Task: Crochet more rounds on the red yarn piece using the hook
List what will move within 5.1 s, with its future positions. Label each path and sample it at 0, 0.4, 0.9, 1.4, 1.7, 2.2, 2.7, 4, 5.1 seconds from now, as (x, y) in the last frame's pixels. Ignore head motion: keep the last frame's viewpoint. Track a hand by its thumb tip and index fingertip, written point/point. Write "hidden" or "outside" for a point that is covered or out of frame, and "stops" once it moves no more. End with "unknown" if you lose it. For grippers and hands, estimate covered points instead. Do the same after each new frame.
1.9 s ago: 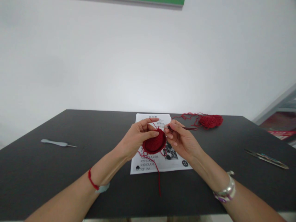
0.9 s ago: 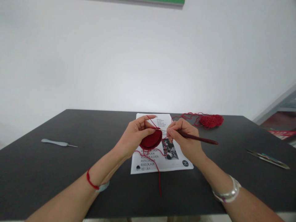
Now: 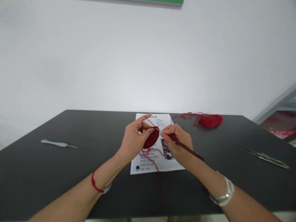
round red crocheted piece: (152, 138) (153, 138) (152, 144) (154, 141) (151, 137) (150, 135) (153, 142) (143, 149) (151, 142)
dark red-handled crochet hook: (181, 145) (184, 145) (176, 151) (180, 143) (183, 135) (184, 139) (180, 131) (184, 134) (184, 132)
left hand: (155, 128)/(152, 115) (155, 128)/(152, 114) (162, 134)/(158, 119) (161, 131)/(154, 115) (157, 128)/(151, 112) (154, 129)/(152, 115) (160, 132)/(156, 117) (152, 140)/(158, 129) (158, 134)/(157, 123)
right hand: (162, 134)/(164, 138) (164, 135)/(167, 138) (161, 138)/(161, 142) (162, 134)/(165, 136) (165, 130)/(169, 134) (163, 132)/(167, 135) (165, 126)/(170, 132) (168, 137)/(175, 136) (167, 129)/(173, 133)

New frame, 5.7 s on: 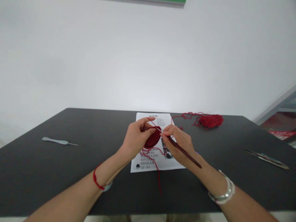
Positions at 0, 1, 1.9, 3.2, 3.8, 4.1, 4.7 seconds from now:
round red crocheted piece: (153, 139) (151, 136) (151, 136) (151, 141) (144, 146) (144, 149) (152, 140)
dark red-handled crochet hook: (179, 148) (182, 133) (184, 128) (183, 138) (183, 131) stops
left hand: (157, 129)/(156, 120) (157, 127)/(153, 113) (155, 129)/(156, 117) (156, 132)/(159, 120) (152, 137)/(159, 126) (154, 141)/(160, 131) (159, 133)/(159, 123)
right hand: (163, 135)/(164, 140) (166, 127)/(170, 131) (168, 125)/(173, 130) (163, 131)/(168, 132) (168, 133)/(174, 132) (170, 132)/(176, 133) (167, 129)/(173, 131)

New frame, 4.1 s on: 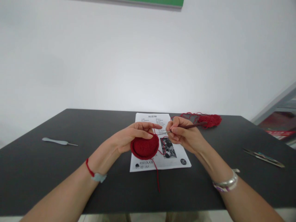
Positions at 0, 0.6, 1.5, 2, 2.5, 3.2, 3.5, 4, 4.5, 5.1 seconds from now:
round red crocheted piece: (145, 147) (152, 138) (154, 134) (153, 139) (152, 132) (152, 133) (154, 138) (153, 140) (148, 140) (147, 145)
dark red-handled crochet hook: (182, 128) (184, 128) (181, 145) (172, 154) (184, 132) (185, 129) (182, 127) (180, 146) (184, 127) (182, 127)
left hand: (154, 138)/(160, 128) (159, 130)/(159, 121) (157, 126)/(156, 116) (162, 128)/(160, 118) (156, 124)/(156, 111) (157, 126)/(157, 115) (161, 129)/(159, 114) (159, 130)/(161, 119) (153, 132)/(158, 120) (156, 138)/(161, 128)
right hand: (171, 129)/(177, 131) (168, 126)/(173, 129) (163, 132)/(164, 136) (161, 134)/(159, 140) (164, 127)/(168, 129) (167, 126)/(173, 129) (166, 123)/(171, 129) (162, 133)/(164, 137) (168, 127)/(174, 128) (170, 129)/(175, 130)

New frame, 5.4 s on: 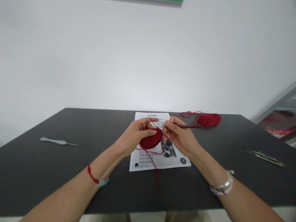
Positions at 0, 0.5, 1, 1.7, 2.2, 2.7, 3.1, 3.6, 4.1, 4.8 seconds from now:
round red crocheted piece: (151, 139) (150, 138) (152, 141) (151, 134) (150, 136) (151, 140) (148, 140) (144, 145) (151, 140) (151, 136)
dark red-handled crochet hook: (181, 126) (185, 132) (174, 148) (183, 129) (183, 127) (170, 152) (181, 131) (183, 129) (182, 127) (184, 131)
left hand: (159, 132)/(160, 122) (158, 130)/(157, 119) (161, 130)/(159, 119) (156, 127)/(157, 114) (156, 129)/(157, 118) (161, 129)/(160, 116) (153, 131)/(157, 119) (152, 138)/(159, 127) (159, 132)/(160, 120) (156, 128)/(157, 118)
right hand: (166, 124)/(170, 128) (165, 129)/(170, 132) (160, 136)/(159, 140) (164, 124)/(169, 129) (166, 125)/(171, 129) (159, 135)/(158, 141) (163, 129)/(168, 128) (168, 133)/(174, 132) (166, 125)/(170, 128) (165, 127)/(170, 130)

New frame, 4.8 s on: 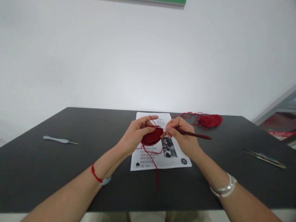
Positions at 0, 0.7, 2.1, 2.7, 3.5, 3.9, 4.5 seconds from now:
round red crocheted piece: (152, 136) (153, 141) (153, 136) (153, 140) (146, 144) (143, 150) (153, 139)
dark red-handled crochet hook: (185, 133) (173, 150) (186, 129) (177, 149) (185, 131) (185, 133) (184, 128)
left hand: (157, 129)/(159, 119) (162, 131)/(162, 121) (158, 130)/(160, 119) (161, 131)/(163, 120) (153, 136)/(160, 126) (152, 142)/(160, 134) (161, 132)/(162, 122)
right hand: (166, 128)/(171, 131) (160, 137)/(159, 143) (169, 126)/(176, 131) (162, 136)/(161, 140) (170, 134)/(176, 133) (172, 138)/(176, 136) (169, 124)/(173, 128)

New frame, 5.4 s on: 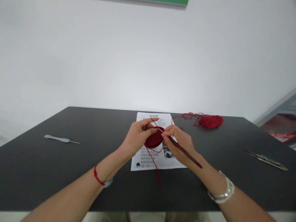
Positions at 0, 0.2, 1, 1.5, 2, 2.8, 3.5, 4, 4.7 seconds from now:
round red crocheted piece: (154, 139) (154, 143) (154, 134) (153, 136) (154, 143) (147, 145) (151, 146) (153, 140) (154, 138)
dark red-handled crochet hook: (180, 148) (175, 150) (184, 130) (185, 131) (173, 152) (185, 132) (182, 131) (184, 131) (183, 146)
left hand: (160, 130)/(161, 120) (163, 133)/(163, 122) (157, 128)/(158, 113) (158, 129)/(158, 116) (163, 132)/(162, 118) (154, 137)/(161, 126) (158, 139)/(163, 130) (160, 133)/(160, 123) (160, 130)/(159, 119)
right hand: (163, 136)/(164, 140) (161, 138)/(160, 144) (168, 125)/(172, 130) (169, 128)/(174, 132) (162, 136)/(161, 140) (169, 134)/(175, 133) (171, 132)/(176, 133) (169, 128)/(174, 132) (164, 134)/(166, 139)

